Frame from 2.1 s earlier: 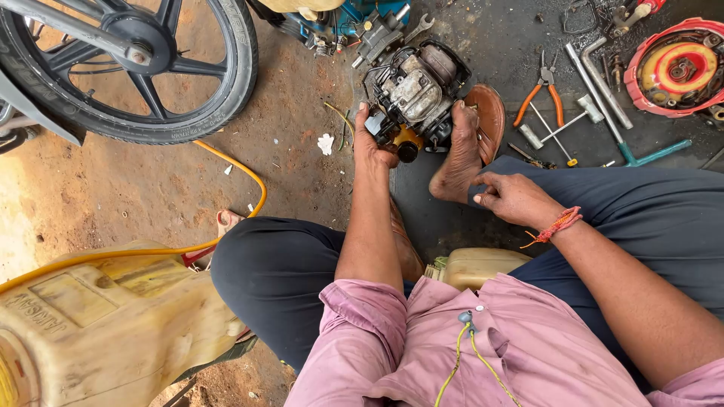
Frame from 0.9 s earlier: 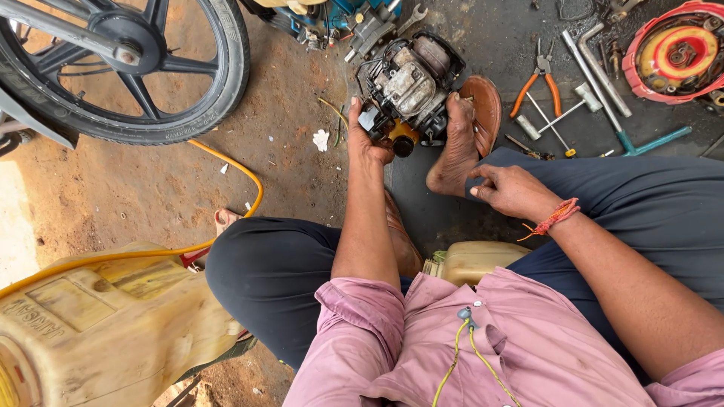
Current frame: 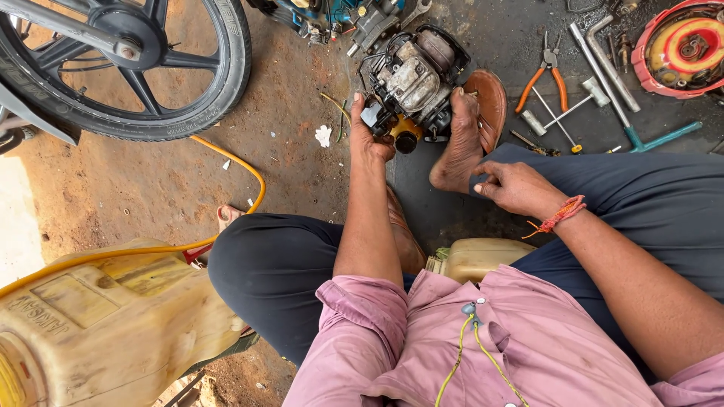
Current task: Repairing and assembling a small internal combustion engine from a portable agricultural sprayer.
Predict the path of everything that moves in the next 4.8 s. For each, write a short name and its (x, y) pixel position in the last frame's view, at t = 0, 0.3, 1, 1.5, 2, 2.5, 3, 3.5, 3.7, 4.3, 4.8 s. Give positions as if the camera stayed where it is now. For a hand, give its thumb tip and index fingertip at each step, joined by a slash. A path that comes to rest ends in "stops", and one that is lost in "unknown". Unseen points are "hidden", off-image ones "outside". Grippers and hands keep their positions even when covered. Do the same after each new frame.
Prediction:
left hand: (358, 92)/(373, 101) (358, 93)/(374, 103) (356, 91)/(378, 85) (359, 103)/(378, 104) (359, 105)/(376, 105) (357, 102)/(375, 105) (358, 102)/(378, 103) (359, 101)/(378, 101) (360, 101)/(380, 101) (360, 102)/(381, 95) (358, 95)/(377, 96)
right hand: (477, 190)/(478, 173) (478, 189)/(478, 173) (474, 186)/(478, 173) (485, 186)/(485, 172) (487, 187)/(486, 172) (487, 185)/(487, 172) (484, 187)/(486, 172) (487, 188)/(486, 173) (488, 187)/(487, 172) (489, 185)/(488, 171) (491, 180)/(490, 162)

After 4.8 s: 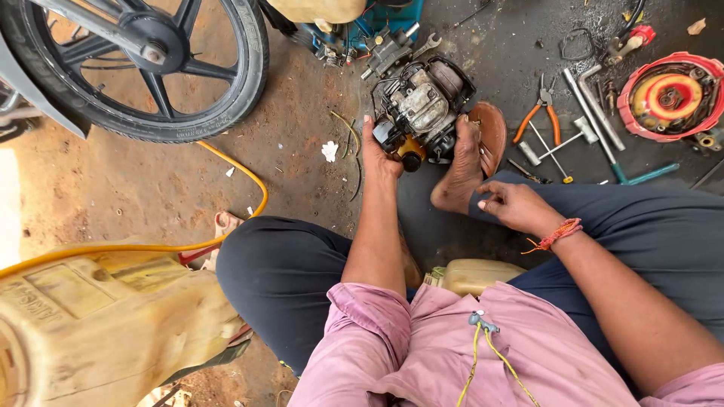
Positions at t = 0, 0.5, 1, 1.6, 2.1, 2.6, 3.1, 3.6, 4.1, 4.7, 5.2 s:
small sprayer engine: (421, 106) (423, 109) (419, 110) (437, 92) (459, 84) (456, 83) (478, 75) (497, 68) (499, 69) (507, 65) (507, 67)
left hand: (367, 116)/(384, 119) (369, 116)/(386, 121) (364, 116)/(388, 123) (383, 100)/(382, 97) (423, 74)/(412, 70) (400, 81)/(406, 94) (435, 56)/(423, 50) (451, 100)/(449, 47) (453, 95)/(467, 43) (463, 87)/(483, 35) (462, 86)/(483, 35)

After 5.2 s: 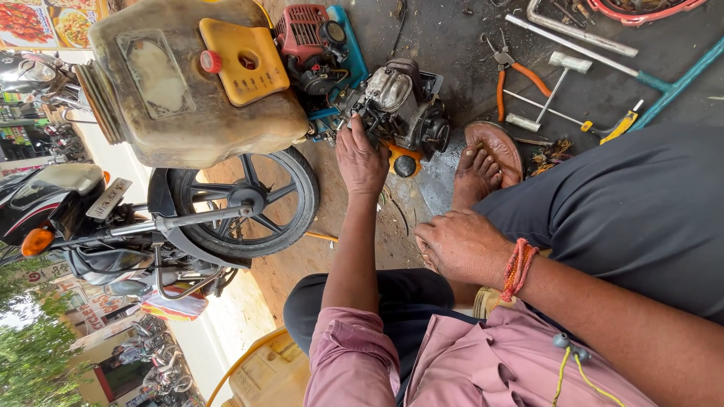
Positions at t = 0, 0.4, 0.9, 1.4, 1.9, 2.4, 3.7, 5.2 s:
small sprayer engine: (398, 107) (396, 107) (396, 106) (398, 109) (399, 116) (401, 117) (378, 165) (342, 186)
left hand: (380, 146)/(353, 114) (378, 147)/(351, 114) (382, 148)/(353, 114) (385, 153)/(355, 119) (388, 156)/(360, 121) (388, 158)/(363, 122) (380, 207)/(355, 199) (359, 207)/(357, 194)
right hand: (430, 255)/(425, 239) (430, 257)/(423, 238) (431, 255)/(428, 239) (438, 248)/(432, 229) (449, 246)/(442, 226) (452, 249)/(444, 228) (465, 235)/(462, 215) (437, 206)/(428, 201)

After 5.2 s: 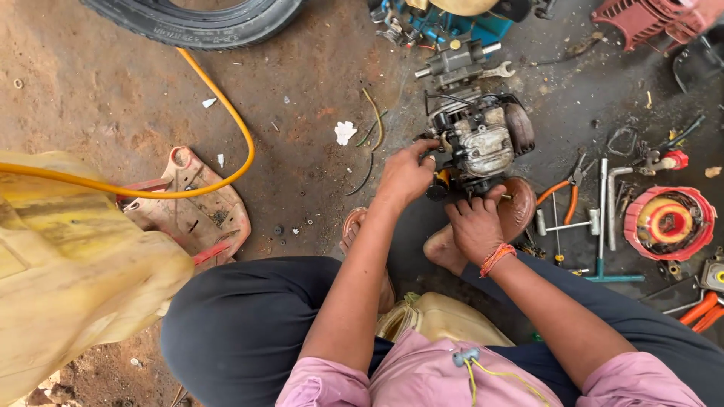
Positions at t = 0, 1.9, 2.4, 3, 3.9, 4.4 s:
small sprayer engine: (477, 144) hidden (476, 163) (470, 164) (469, 161) (472, 166)
starter pull cord with handle: (498, 198) (480, 243) (481, 242) (476, 243) stops
right hand: (460, 222)/(452, 208) (476, 283)/(461, 267) (473, 284)/(461, 268) (463, 284)/(457, 266) (457, 279)/(453, 262) (457, 280)/(454, 263)

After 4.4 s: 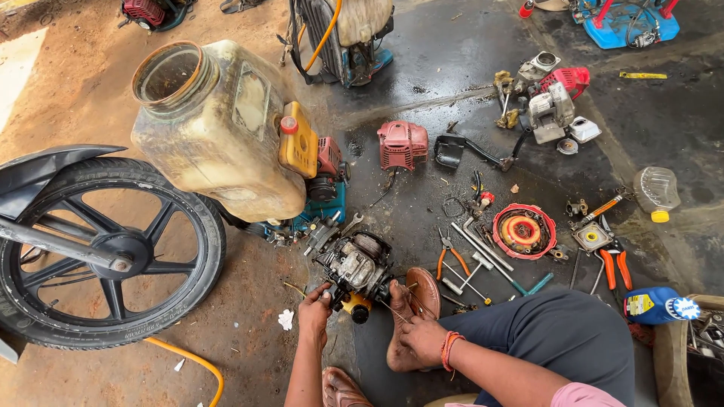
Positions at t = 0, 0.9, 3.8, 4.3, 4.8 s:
starter pull cord with handle: (403, 318) (404, 320) hidden hidden (395, 306)
left hand: (329, 295)/(331, 284) (339, 288)/(323, 286) (324, 288)/(323, 290) (332, 272)/(328, 273) (327, 268)/(324, 278)

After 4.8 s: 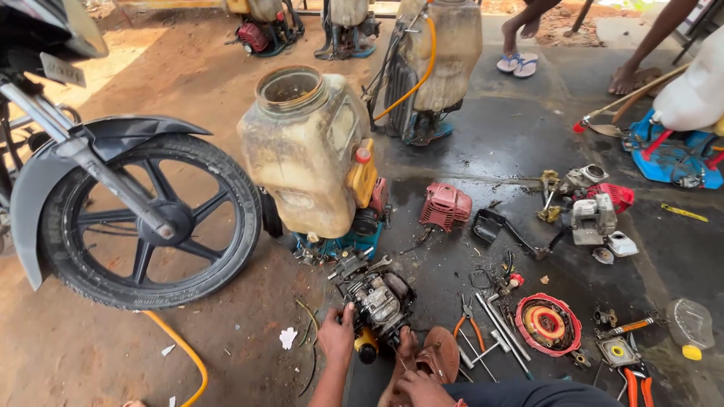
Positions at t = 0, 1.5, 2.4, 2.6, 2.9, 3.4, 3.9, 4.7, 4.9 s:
starter pull cord with handle: (405, 367) outside outside outside (402, 366) (421, 363) (433, 362) (439, 358) (439, 358)
left hand: (350, 307)/(343, 317) (352, 311)/(349, 314) (345, 314)/(342, 319) (344, 312)/(341, 315) (346, 313)/(341, 313) (343, 310)/(339, 310) (335, 311)/(335, 316) (368, 330)/(347, 318) (369, 330)/(349, 321)
right hand: (399, 406)/(397, 396) outside unknown

